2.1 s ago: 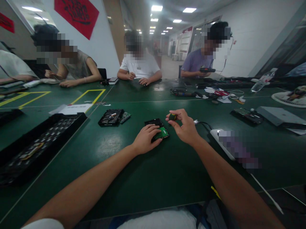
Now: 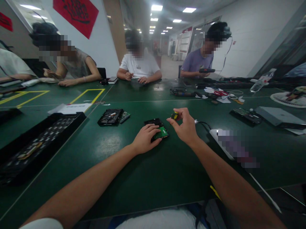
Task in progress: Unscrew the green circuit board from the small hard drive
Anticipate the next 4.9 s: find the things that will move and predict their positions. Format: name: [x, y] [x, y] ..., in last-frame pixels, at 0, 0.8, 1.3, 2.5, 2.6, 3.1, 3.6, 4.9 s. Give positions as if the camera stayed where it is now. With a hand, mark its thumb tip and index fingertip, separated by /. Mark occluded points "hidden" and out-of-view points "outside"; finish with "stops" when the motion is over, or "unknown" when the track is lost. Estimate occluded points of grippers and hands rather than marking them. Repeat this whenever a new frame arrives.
black and yellow screwdriver: [175, 117] [170, 120] [171, 119] [169, 121] [169, 121] [172, 119] [175, 117] [175, 118]
right hand: [169, 119]/[173, 110] [166, 123]/[166, 114] [167, 121]/[168, 113] [170, 119]/[167, 115] [171, 118]/[166, 115] [167, 122]/[171, 117] [171, 116]/[174, 114] [170, 120]/[172, 110]

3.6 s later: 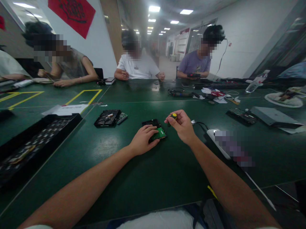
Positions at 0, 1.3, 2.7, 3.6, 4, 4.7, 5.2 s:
right hand: [169, 117]/[172, 115] [168, 121]/[169, 111] [168, 122]/[168, 110] [167, 122]/[169, 113] [167, 122]/[169, 110] [166, 123]/[165, 112] [166, 122]/[165, 112]

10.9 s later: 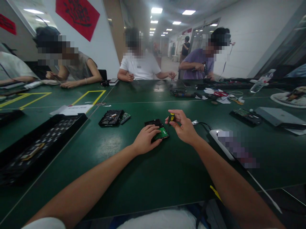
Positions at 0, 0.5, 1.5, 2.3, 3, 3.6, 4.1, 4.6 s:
right hand: [171, 122]/[169, 111] [171, 122]/[169, 112] [170, 117]/[167, 114] [170, 114]/[171, 113] [176, 112]/[168, 112] [172, 115]/[168, 112] [169, 116]/[169, 111] [177, 110]/[168, 114]

